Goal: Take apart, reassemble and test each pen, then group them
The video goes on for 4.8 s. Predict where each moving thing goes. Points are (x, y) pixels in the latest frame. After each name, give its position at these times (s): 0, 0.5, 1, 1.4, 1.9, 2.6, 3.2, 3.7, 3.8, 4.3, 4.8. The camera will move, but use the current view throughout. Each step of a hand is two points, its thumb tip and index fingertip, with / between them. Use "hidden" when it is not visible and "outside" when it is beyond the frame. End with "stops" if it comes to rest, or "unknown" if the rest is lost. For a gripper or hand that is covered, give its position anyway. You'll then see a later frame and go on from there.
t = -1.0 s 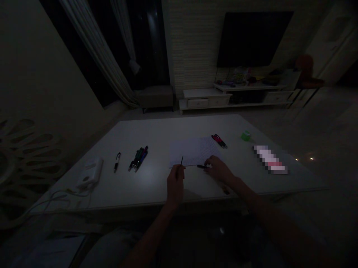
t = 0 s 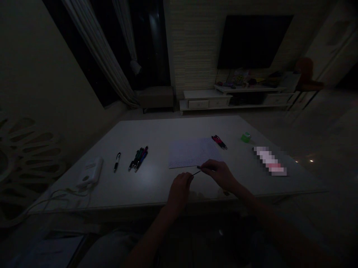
black pen grip section: (202, 167) (202, 168) (202, 169) (202, 167) (200, 169) (195, 176) stops
right hand: (202, 170)/(201, 170) (202, 170)/(201, 171) (206, 170)/(206, 168) (207, 167)/(207, 167) (206, 169)/(205, 169) (200, 174)/(199, 174) (199, 169)/(205, 184) (199, 172)/(204, 182) stops

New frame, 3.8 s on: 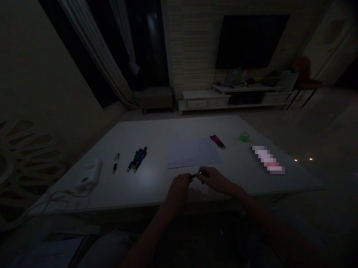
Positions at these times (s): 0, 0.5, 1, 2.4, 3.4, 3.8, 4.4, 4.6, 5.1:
clear pen barrel with black clip: (190, 178) (189, 177) (189, 178) (191, 178) (220, 152) (228, 151) (220, 152) (216, 151) (208, 151)
black pen grip section: (195, 176) (195, 175) (195, 175) (197, 176) (213, 166) (217, 163) (212, 166) (208, 167) (200, 166)
left hand: (191, 181)/(191, 180) (192, 181)/(192, 179) (192, 181)/(192, 179) (192, 182)/(193, 180) (184, 175)/(186, 175) (189, 185)/(193, 185) (190, 187)/(193, 186) (191, 189)/(194, 188) (191, 191)/(194, 188)
right hand: (197, 174)/(201, 182) (198, 173)/(201, 181) (197, 173)/(201, 181) (196, 176)/(203, 183) (220, 143)/(219, 157) (234, 141)/(228, 148) (224, 140)/(218, 145) (219, 140)/(212, 143) (210, 141)/(204, 142)

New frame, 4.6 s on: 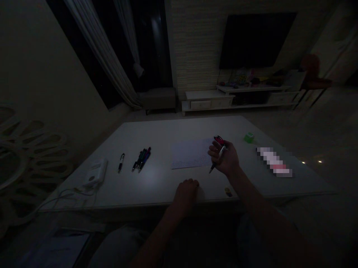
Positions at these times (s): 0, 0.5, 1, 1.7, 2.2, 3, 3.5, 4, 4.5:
clear pen barrel with black clip: (221, 152) (212, 151) (201, 149) (190, 154) (191, 153) (195, 149) (220, 147) (230, 135) (222, 142)
black pen grip section: (213, 167) (204, 166) (197, 164) (184, 157) (187, 159) (194, 158) (223, 154) (234, 143) (228, 147)
left hand: (195, 189)/(198, 188) (195, 192)/(198, 189) (186, 186)/(190, 181) (195, 180)/(191, 169) (195, 179)/(191, 170) (195, 180)/(191, 170) (192, 179)/(191, 169) stops
right hand: (224, 141)/(217, 144) (215, 141)/(209, 142) (205, 141)/(201, 142) (184, 154)/(183, 157) (187, 157)/(187, 161) (191, 154)/(192, 150) (220, 153)/(221, 143) (232, 141)/(232, 140) (229, 144)/(228, 143)

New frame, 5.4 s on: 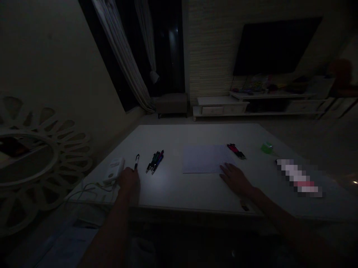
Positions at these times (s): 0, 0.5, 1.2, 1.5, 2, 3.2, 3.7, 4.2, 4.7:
clear pen barrel with black clip: (137, 159) (168, 142) (205, 174) (204, 174) (203, 173) (201, 172) (201, 173) (199, 172) (184, 168)
black pen grip section: (135, 167) (168, 153) (213, 175) (211, 175) (210, 173) (208, 172) (208, 174) (208, 171) (214, 172)
left hand: (138, 169)/(134, 174) (167, 158)/(168, 163) (208, 176)/(210, 168) (206, 177)/(205, 178) (203, 176)/(204, 176) (201, 176)/(201, 176) (201, 176)/(201, 176) (199, 174)/(200, 174) (186, 171)/(187, 171)
right hand: (222, 176)/(221, 167) (209, 172)/(205, 171) (214, 174)/(213, 179) (212, 168)/(215, 182) (211, 169)/(212, 180) (211, 172)/(212, 177) (212, 170)/(212, 177) (213, 172)/(213, 172) (220, 173)/(218, 172)

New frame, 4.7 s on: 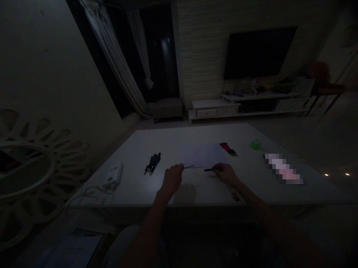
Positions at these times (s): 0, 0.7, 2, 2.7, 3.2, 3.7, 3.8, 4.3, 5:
clear pen barrel with black clip: (180, 168) (186, 171) (184, 171) (192, 178) (186, 175) (195, 181) (198, 182) (201, 185) (204, 189)
thin pen refill: (189, 167) (194, 170) (192, 170) (200, 178) (207, 181) (212, 180) stops
left hand: (182, 170)/(183, 171) (187, 173)/(188, 173) (184, 173)/(186, 174) (193, 178)/(195, 180) (187, 175)/(188, 176) (196, 181)/(201, 180) (200, 186)/(207, 181) (207, 189)/(212, 183) (172, 179)/(173, 175)
right hand: (214, 170)/(213, 169) (209, 167)/(207, 167) (209, 175)/(208, 175) (205, 178)/(203, 179) (213, 181)/(211, 182) (213, 177)/(211, 176) (215, 174)/(214, 173) (222, 169)/(221, 169) (243, 176)/(242, 169)

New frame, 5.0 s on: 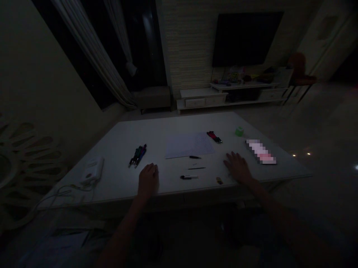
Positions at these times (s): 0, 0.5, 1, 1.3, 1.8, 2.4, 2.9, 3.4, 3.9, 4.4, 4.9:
clear pen barrel with black clip: (189, 177) (189, 177) (185, 171) (184, 169) (183, 168) (187, 170) (188, 170) (185, 172) (181, 172) (176, 170) (185, 170)
thin pen refill: (197, 168) (197, 168) (199, 165) (195, 167) (194, 165) (193, 168) (192, 168) (187, 170) (184, 169) (180, 167) (189, 167)
left hand: (158, 171)/(160, 166) (183, 176)/(183, 169) (185, 170)/(185, 169) (185, 169)/(185, 168) (183, 168)/(184, 167) (188, 171)/(190, 170) (189, 174)/(191, 168) (187, 175)/(189, 171) (182, 173)/(184, 172) (178, 171)/(180, 172) (186, 170)/(188, 171)
right hand: (226, 162)/(226, 155) (209, 167)/(208, 163) (205, 166)/(204, 166) (203, 167)/(202, 167) (204, 163)/(203, 164) (200, 168)/(199, 167) (193, 169)/(192, 164) (189, 171)/(188, 166) (190, 163)/(190, 164) (196, 164)/(195, 164) (196, 165)/(194, 166)

